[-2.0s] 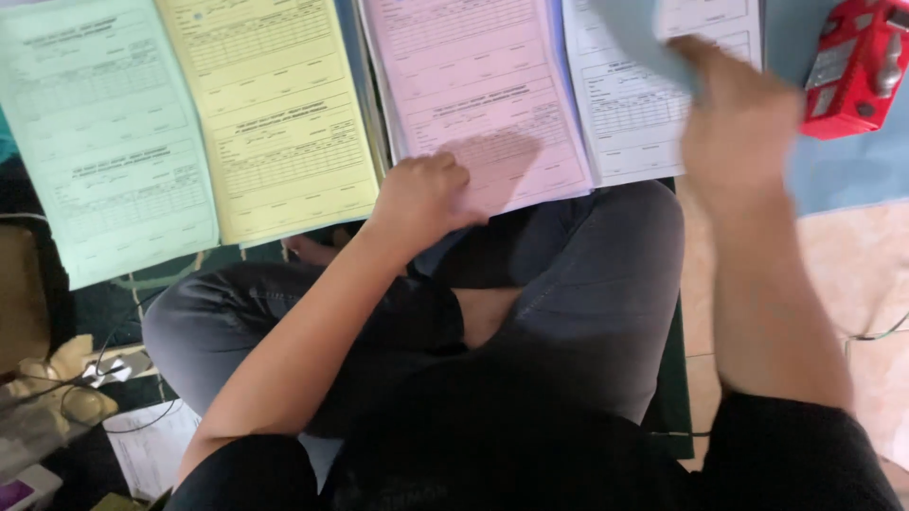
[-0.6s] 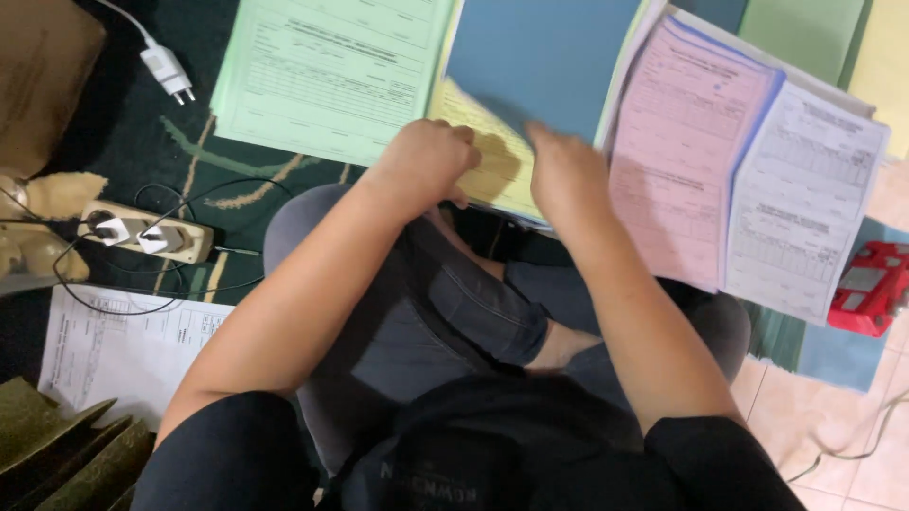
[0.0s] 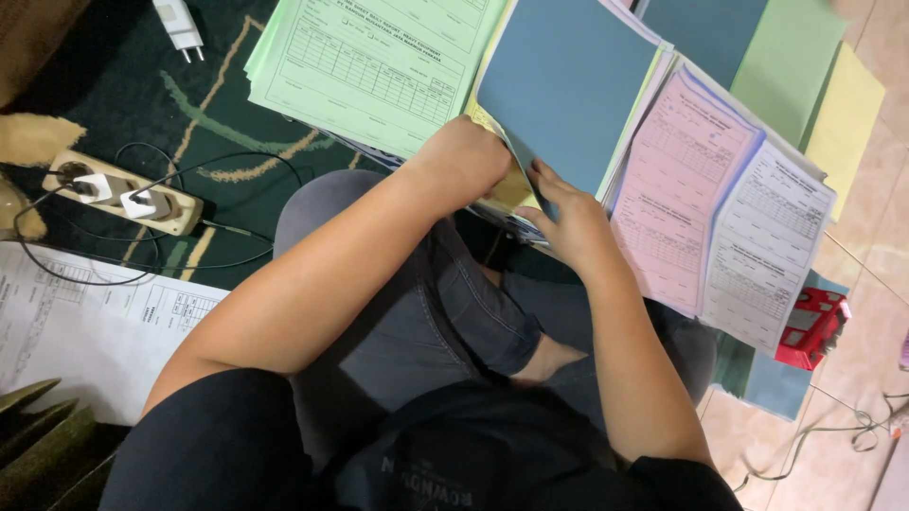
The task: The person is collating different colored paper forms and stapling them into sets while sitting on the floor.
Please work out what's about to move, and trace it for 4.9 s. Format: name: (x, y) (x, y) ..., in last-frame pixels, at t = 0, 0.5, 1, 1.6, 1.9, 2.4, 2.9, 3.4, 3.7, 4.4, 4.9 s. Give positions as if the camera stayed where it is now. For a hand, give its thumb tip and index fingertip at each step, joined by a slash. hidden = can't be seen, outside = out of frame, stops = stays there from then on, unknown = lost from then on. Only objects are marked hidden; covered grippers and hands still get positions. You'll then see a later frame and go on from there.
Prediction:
bundle of colored forms with blue cover: (568, 88) (564, 89) (580, 89) outside (414, 16) (514, 68) (811, 250) (757, 248) (763, 249) (767, 254) (821, 248)
left hand: (480, 191)/(479, 170) (479, 193)/(475, 175) (503, 169)/(499, 165) (310, 121)/(307, 78) (287, 93)/(291, 90) (602, 286)/(622, 268) (691, 317)/(685, 303) (688, 300)/(680, 301) (700, 293)/(693, 304) (715, 301)/(709, 298) (631, 260)/(623, 242)
right hand: (518, 210)/(528, 172) (515, 212)/(526, 172) (515, 206)/(536, 166) (569, 17)/outside (398, 109)/(391, 103) (608, 102)/(630, 85) (868, 285)/(855, 272) (740, 319)/(733, 295) (736, 325)/(735, 297) (738, 320)/(742, 297) (829, 292)/(833, 276)

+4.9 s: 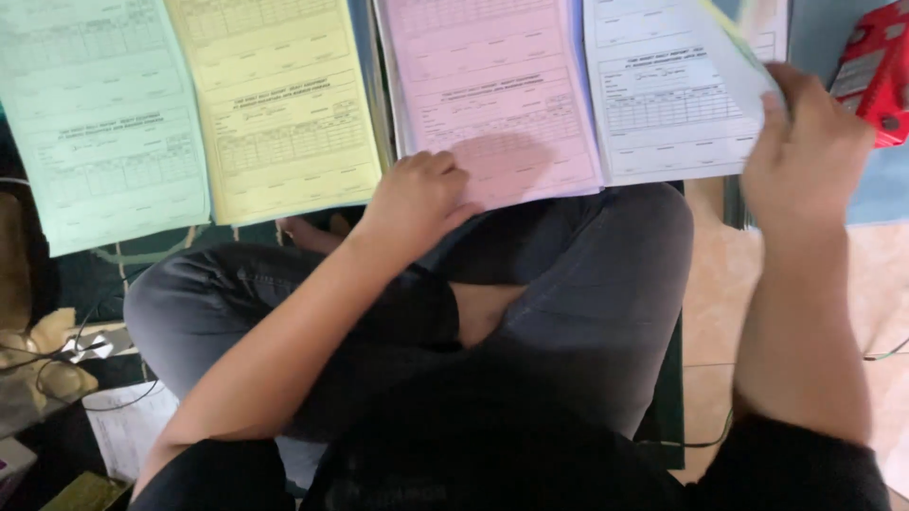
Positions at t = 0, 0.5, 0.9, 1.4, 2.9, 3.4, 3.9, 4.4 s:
bundle of colored forms with blue cover: (739, 43) (465, 82) (462, 81) (272, 30) (252, 73) (95, 108) (153, 128) (335, 104)
left hand: (473, 205)/(453, 192) (466, 215)/(447, 216) (447, 198)/(438, 213) (309, 223)/(287, 194) (246, 186)/(231, 192) (130, 233)/(122, 222) (93, 240)/(72, 220) (642, 196)/(641, 189)
right hand: (779, 100)/(775, 73) (517, 183)/(494, 170) (532, 188)/(515, 168) (367, 126)/(327, 91) (361, 173)/(395, 162) (159, 160)/(148, 150) (209, 124)/(253, 118) unknown

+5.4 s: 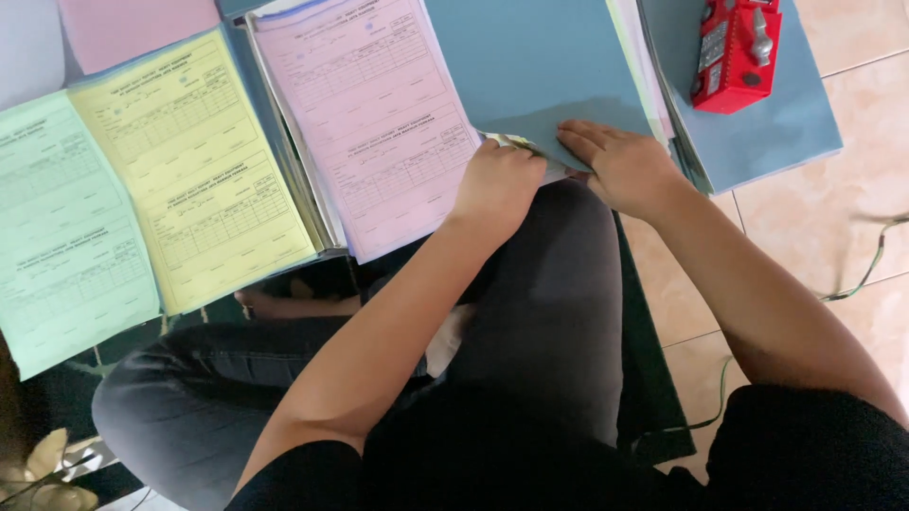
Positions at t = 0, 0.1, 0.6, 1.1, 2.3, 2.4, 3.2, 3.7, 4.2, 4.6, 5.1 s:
bundle of colored forms with blue cover: (540, 64) (536, 64) (534, 45) (339, 141) (156, 162) (169, 180) (38, 189) (30, 250) (43, 256) (42, 222) (555, 73)
left hand: (532, 166)/(529, 179) (524, 169)/(526, 180) (414, 214)/(403, 206) (369, 253)/(366, 262) (252, 308)/(222, 298) (252, 311)/(220, 295) (105, 342)/(71, 316) (69, 363)/(54, 346) (53, 367)/(47, 367) outside (546, 209)/(537, 201)
right hand: (584, 169)/(562, 134) (577, 170)/(560, 134) (603, 109)/(605, 93) (415, 231)/(396, 212) (271, 236)/(237, 225) (274, 255)/(246, 244) (76, 203)/(68, 173) (110, 306)/(95, 297) (108, 322)/(101, 303) (155, 258)/(157, 253) (631, 68)/(614, 44)

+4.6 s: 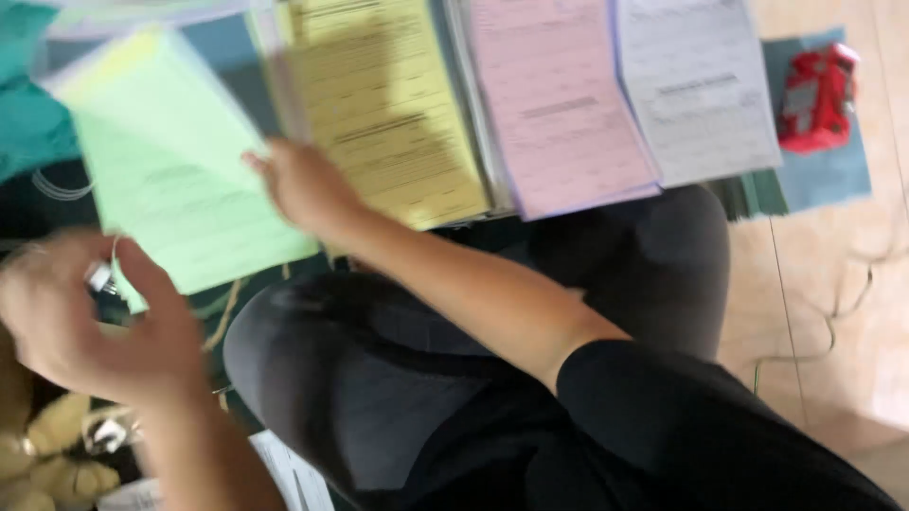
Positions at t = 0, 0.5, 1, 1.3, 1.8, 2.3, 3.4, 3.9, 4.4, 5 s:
bundle of colored forms with blue cover: (170, 92) (786, 64) (718, 67) (708, 70) (715, 74) (710, 81) (569, 86) (442, 27) (379, 83) (205, 126)
left hand: (153, 238)/(143, 229) (691, 195)/(681, 187) (674, 189)/(653, 178) (673, 186)/(656, 175) (688, 186)/(670, 187) (679, 182)/(661, 185) (583, 192)/(563, 204) (399, 228)/(378, 200) (369, 193)/(369, 210) (205, 265)/(176, 245)
right hand: (275, 167)/(273, 163) (860, 73)/(853, 50) (740, 164)/(728, 148) (723, 168)/(705, 148) (723, 174)/(706, 150) (722, 175)/(705, 149) (592, 201)/(583, 171) (504, 104)/(472, 83) (451, 193)/(441, 154) (266, 182)/(249, 181)

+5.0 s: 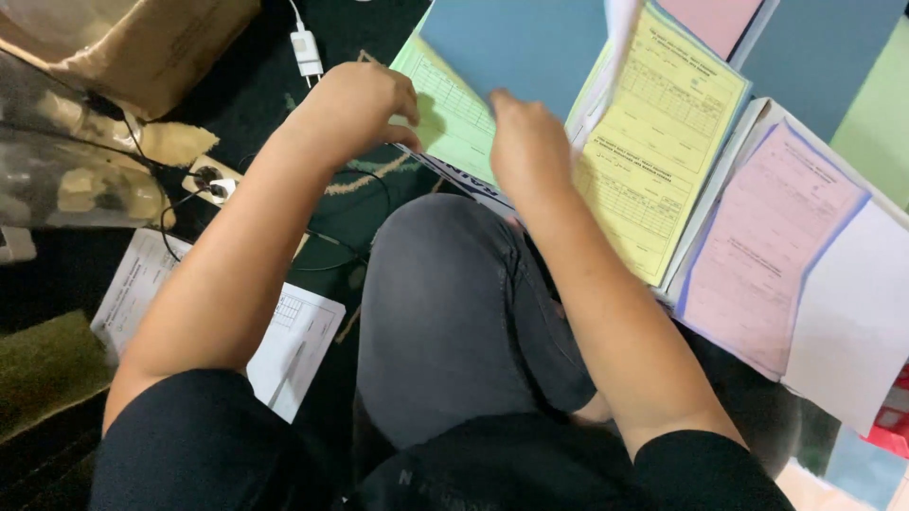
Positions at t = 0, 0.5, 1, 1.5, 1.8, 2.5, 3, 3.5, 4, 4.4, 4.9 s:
bundle of colored forms with blue cover: (518, 57) (546, 51) (658, 199) (764, 199) (776, 254) (765, 216) (765, 231) (766, 210) (741, 217) (731, 205) (711, 220)
left hand: (413, 148)/(405, 119) (493, 74)/(479, 27) (612, 151)/(575, 135) (691, 191)/(718, 138) (696, 206)/(769, 183) (669, 176)/(698, 137) (699, 190)/(767, 160) (684, 174)/(702, 128) (648, 188)/(665, 150) (674, 182)/(665, 145) (647, 185)/(663, 121)
right hand: (517, 124)/(504, 114) (580, 123)/(604, 110) (777, 239)/(743, 240) (800, 320)/(851, 300) (849, 326)/outside (822, 311)/(834, 298) (862, 314)/outside (853, 305)/(885, 297) (804, 299)/(835, 288) (779, 278)/(809, 268) (779, 298)/(828, 273)

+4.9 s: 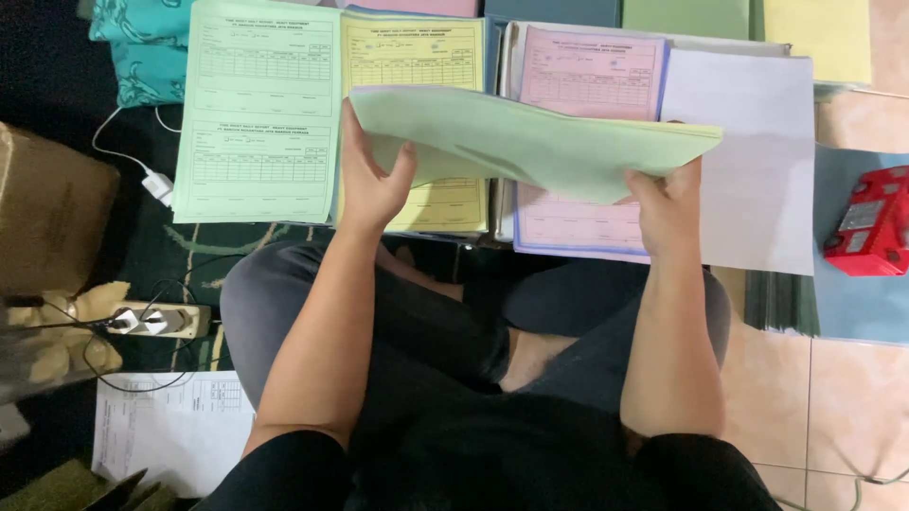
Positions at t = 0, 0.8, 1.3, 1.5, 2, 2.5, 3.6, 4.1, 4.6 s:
bundle of colored forms with blue cover: (528, 139) (524, 132) (497, 164) stops
left hand: (406, 147)/(372, 91) (407, 153)/(418, 128) (431, 164)/(439, 146) (601, 212)/(623, 192) (720, 268)/(702, 251) (757, 215)/(783, 196) (317, 132)/(281, 132) (289, 113)/(269, 116) (299, 119)/(270, 121)
right hand: (637, 177)/(664, 130) (634, 178)/(633, 141) (721, 199)/(715, 182) (802, 243)/(797, 234) (780, 277)/(776, 247) (807, 249)/(793, 223) unknown

